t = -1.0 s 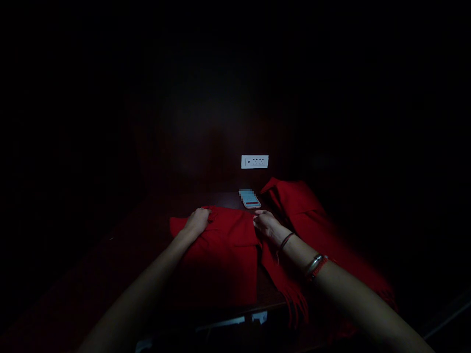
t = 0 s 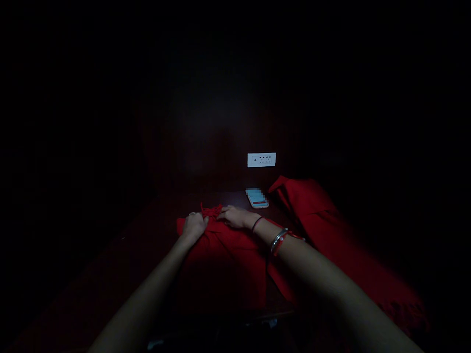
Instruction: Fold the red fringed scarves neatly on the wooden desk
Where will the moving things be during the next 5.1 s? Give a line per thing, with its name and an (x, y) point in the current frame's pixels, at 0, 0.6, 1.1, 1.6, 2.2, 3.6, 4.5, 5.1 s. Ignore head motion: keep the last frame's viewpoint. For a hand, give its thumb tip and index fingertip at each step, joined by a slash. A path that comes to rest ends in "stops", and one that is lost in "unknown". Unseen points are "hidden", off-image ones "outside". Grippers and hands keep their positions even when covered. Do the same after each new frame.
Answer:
red fringed scarf: (232, 251) (233, 249) (233, 249) (236, 249) (237, 247) (240, 249) stops
left hand: (206, 217)/(203, 218) (209, 213)/(215, 206) (201, 214)/(208, 207) (225, 223)/(231, 219) (230, 218)/(233, 211) (231, 218)/(212, 200) (223, 225)/(228, 221) (238, 219)/(233, 231)
right hand: (228, 223)/(219, 224) (230, 216)/(227, 218) (237, 223)/(231, 224) (241, 218)/(237, 218) (240, 209)/(235, 210) (247, 213)/(242, 206) (256, 219)/(256, 225) (257, 223)/(253, 226)

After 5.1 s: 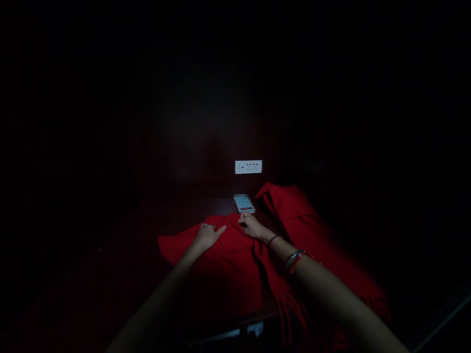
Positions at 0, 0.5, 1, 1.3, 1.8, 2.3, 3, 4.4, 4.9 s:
red fringed scarf: (227, 257) (225, 258) (226, 258) (225, 257) (228, 258) (226, 258) (230, 258) (239, 247) (226, 235)
left hand: (223, 226)/(219, 238) (211, 229)/(213, 235) (211, 227)/(211, 232) (214, 227)/(212, 233) (211, 226)/(211, 231) (211, 229)/(210, 232) (212, 231)/(214, 229) (206, 238)/(204, 222) (154, 229)/(161, 222)
right hand: (243, 229)/(239, 232) (234, 226)/(231, 225) (237, 227)/(234, 228) (233, 227)/(229, 226) (236, 229)/(233, 228) unknown

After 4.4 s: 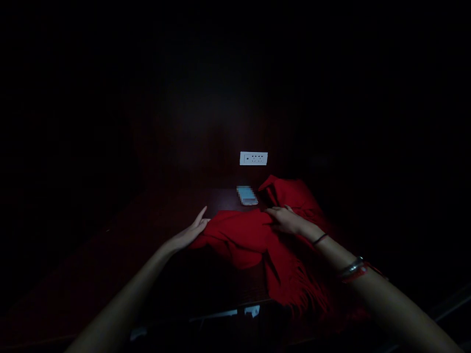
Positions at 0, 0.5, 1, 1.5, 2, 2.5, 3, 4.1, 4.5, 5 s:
red fringed scarf: (243, 235) (230, 224) (225, 225) (225, 231) (223, 244) (222, 245) (217, 225) (223, 237) (225, 237) (222, 236)
left hand: (211, 225)/(209, 210) (160, 214)/(166, 208) (191, 210)/(191, 204) (184, 224)/(188, 210) (174, 216)/(180, 209) (182, 215)/(183, 208) (175, 216)/(172, 211) (175, 225)/(173, 207) (178, 235)/(177, 210) (175, 228)/(176, 215)
right hand: (276, 224)/(266, 214) (276, 212)/(270, 211) (250, 216)/(248, 217) (268, 232)/(259, 232) (298, 237)/(291, 238) (252, 255)/(243, 252) (267, 221)/(265, 225) (251, 229)/(244, 222) (254, 225)/(254, 229) (254, 230)/(251, 227)

